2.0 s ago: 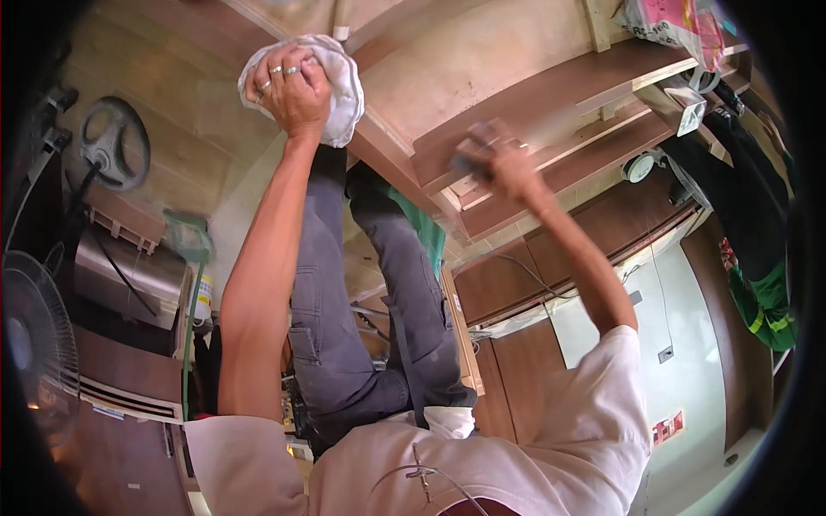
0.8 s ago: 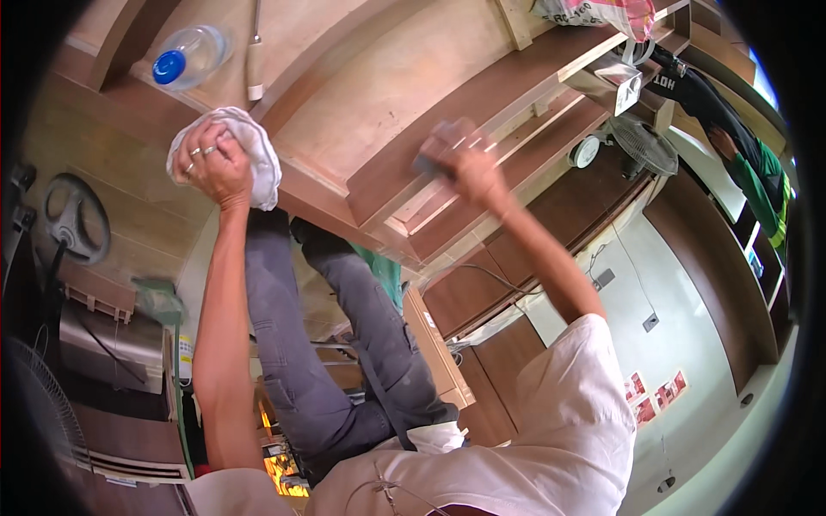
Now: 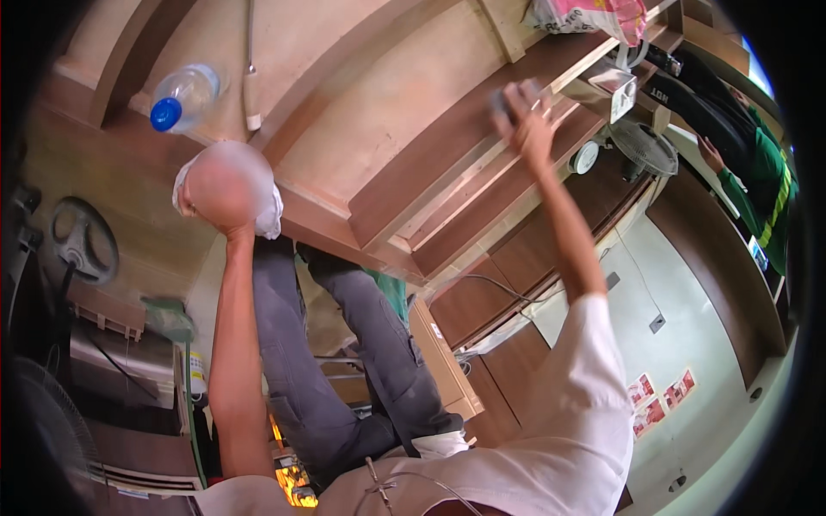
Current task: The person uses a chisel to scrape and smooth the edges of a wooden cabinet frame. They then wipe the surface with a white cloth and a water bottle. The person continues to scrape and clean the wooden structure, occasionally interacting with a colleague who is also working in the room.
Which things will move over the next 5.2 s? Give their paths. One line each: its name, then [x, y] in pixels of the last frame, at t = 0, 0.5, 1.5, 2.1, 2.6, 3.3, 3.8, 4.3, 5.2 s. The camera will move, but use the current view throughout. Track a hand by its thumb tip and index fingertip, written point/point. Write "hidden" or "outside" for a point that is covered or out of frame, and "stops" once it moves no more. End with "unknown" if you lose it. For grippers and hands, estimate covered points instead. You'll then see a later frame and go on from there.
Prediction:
dark gray sandpaper square: [514, 103] [437, 104] [354, 139] [343, 143] stops
long metal file with pale handle: [250, 62] [250, 62] [250, 62] [238, 48] [279, 57] [477, 266] [382, 299] [380, 296] [396, 287]
left hand: [221, 170]/[224, 160] [224, 166]/[225, 155] [222, 155]/[229, 141] [253, 84]/[228, 68] [285, 113]/[274, 99] [551, 139]/[555, 114] [351, 295]/[348, 288] [366, 257]/[372, 261] [382, 264]/[380, 267]
right hand: [501, 115]/[511, 89] [428, 103]/[455, 73] [339, 148]/[367, 122] [369, 281]/[378, 256] [391, 251]/[404, 233] [471, 266]/[463, 263] [378, 300]/[380, 279] [374, 278]/[370, 262] [392, 284]/[384, 268]

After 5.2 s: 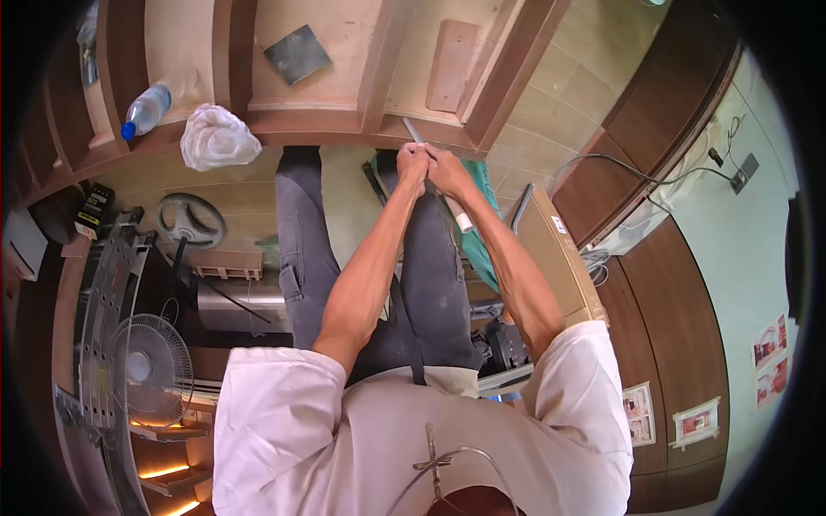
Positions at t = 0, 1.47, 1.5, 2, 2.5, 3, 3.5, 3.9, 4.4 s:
long metal file with pale handle: [434, 165] [495, 174] [494, 175] [477, 169] [484, 175] [425, 163] [416, 170] [463, 173] [410, 161]
left hand: [421, 145]/[424, 150] [447, 152]/[450, 147] [437, 149]/[440, 140] [445, 146]/[445, 135] [422, 169]/[434, 145] [374, 174]/[375, 150] [371, 177]/[370, 155] [350, 178]/[350, 159] [333, 148]/[335, 126]
right hand: [428, 162]/[422, 148] [485, 180]/[481, 157] [485, 184]/[481, 160] [466, 182]/[461, 159] [478, 184]/[478, 162] [425, 175]/[428, 155] [427, 176]/[428, 155] [457, 173]/[459, 156] [415, 173]/[420, 154]

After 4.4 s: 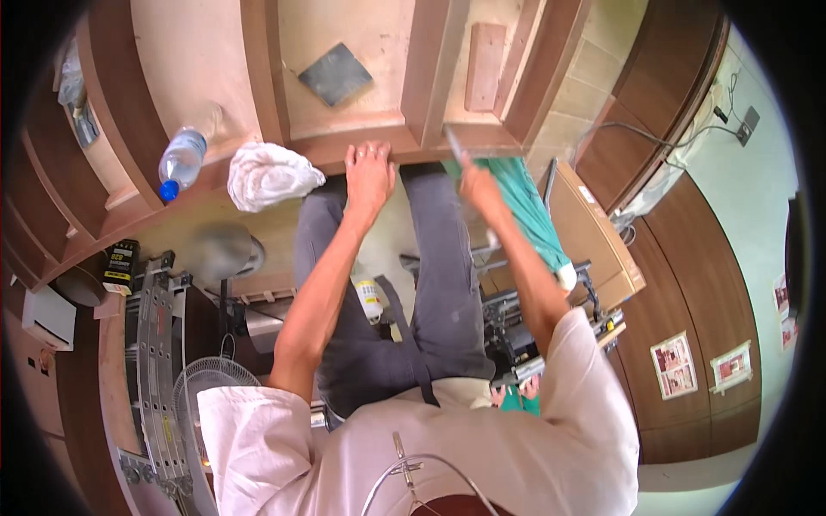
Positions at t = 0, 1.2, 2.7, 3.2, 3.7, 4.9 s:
long metal file with pale handle: [466, 168] [507, 175] [503, 156] [519, 153] [515, 165] [483, 60]
left hand: [387, 166]/[384, 144] [375, 172]/[375, 140] [466, 167]/[472, 140] [471, 149]/[472, 141] [463, 142]/[458, 137] [403, 125]/[399, 122]
right hand: [467, 176]/[466, 155] [507, 175]/[502, 158] [510, 171]/[505, 151] [522, 161]/[519, 139] [518, 171]/[517, 150] [479, 68]/[494, 44]

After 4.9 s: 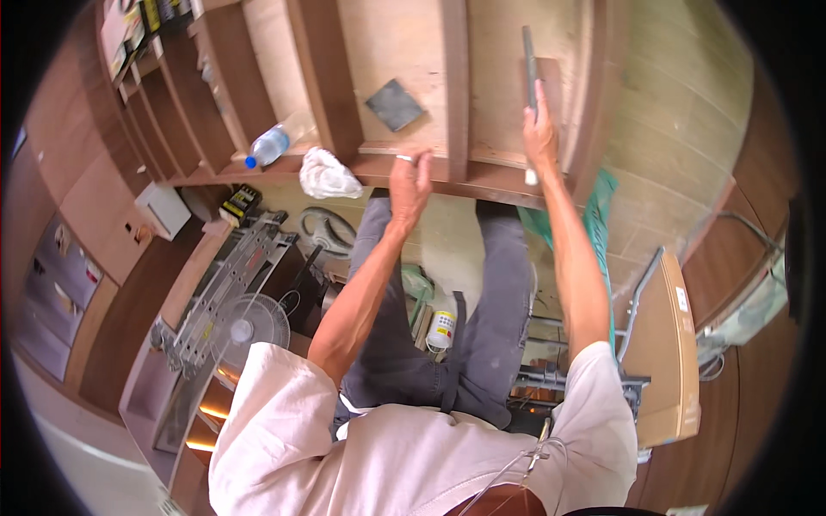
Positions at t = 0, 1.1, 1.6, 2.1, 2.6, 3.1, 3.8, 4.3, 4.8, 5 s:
white cloth: [328, 175] [512, 252] [557, 231] [475, 53] [478, 127] [484, 55] [526, 221] [538, 204] [553, 213] [561, 219]
left hand: [428, 156]/[428, 153] [398, 189]/[402, 183] [349, 149]/[350, 142] [301, 51]/[294, 45] [322, 48]/[298, 47] [326, 46]/[299, 42] [322, 44]/[299, 43] [318, 38]/[297, 34] stops
right hand: [529, 108]/[542, 79] [507, 239]/[523, 222] [577, 219]/[583, 222] [441, 66]/[445, 52] [463, 109]/[482, 103] [464, 61]/[463, 40] [556, 218]/[552, 192] [526, 194]/[534, 184] [551, 196]/[566, 191] [559, 199]/[568, 191]

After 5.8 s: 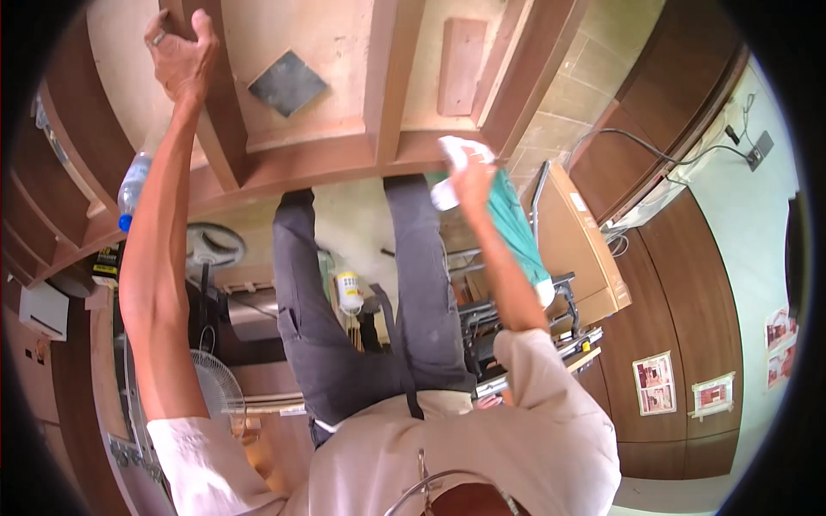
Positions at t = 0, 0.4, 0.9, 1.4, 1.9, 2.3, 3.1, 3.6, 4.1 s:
white cloth: [461, 165] [418, 172] [425, 163] [480, 154] [452, 160] [467, 162] [458, 163] [446, 158] [495, 168]
left hand: [203, 16]/[166, 20] [210, 9]/[169, 12] [203, 12]/[160, 17] [205, 16]/[163, 19] [208, 14]/[165, 17] [211, 13]/[170, 13] [208, 10]/[169, 11] [186, 12]/[156, 16] [450, 154]/[448, 140]
right hand: [452, 163]/[459, 153] [406, 161]/[405, 153] [420, 158]/[415, 150] [436, 165]/[428, 158] [428, 163]/[432, 151] [461, 156]/[469, 149] [448, 157]/[458, 150] [436, 160]/[446, 151] [513, 168]/[516, 168]

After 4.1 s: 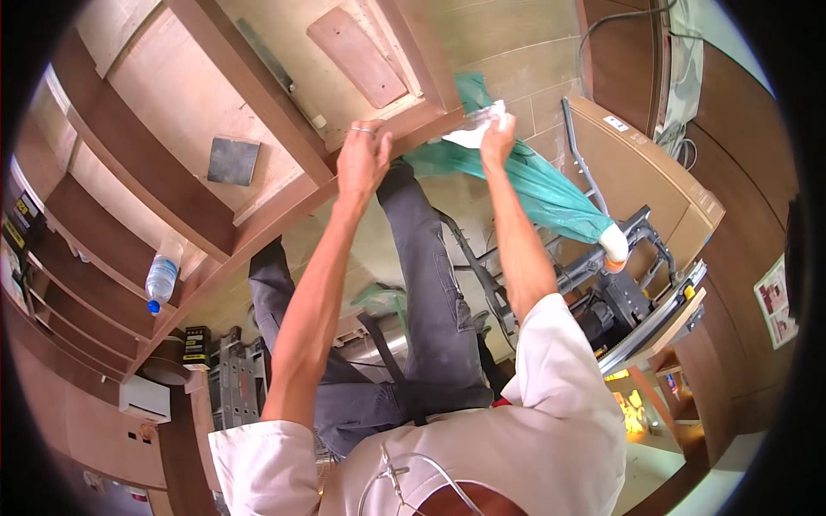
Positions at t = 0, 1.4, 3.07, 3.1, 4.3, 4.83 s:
white cloth: [476, 126] [432, 165] [423, 153] [427, 145] [442, 126] [432, 127]
left hand: [389, 137]/[380, 126] [386, 140]/[381, 140] [424, 122]/[418, 121] [423, 122]/[417, 123] [413, 118]/[408, 119] [405, 123]/[398, 123]
right hand: [494, 115]/[501, 114] [462, 156]/[465, 154] [442, 143]/[445, 138] [434, 136]/[438, 130] [446, 117]/[456, 111] [442, 118]/[448, 113]

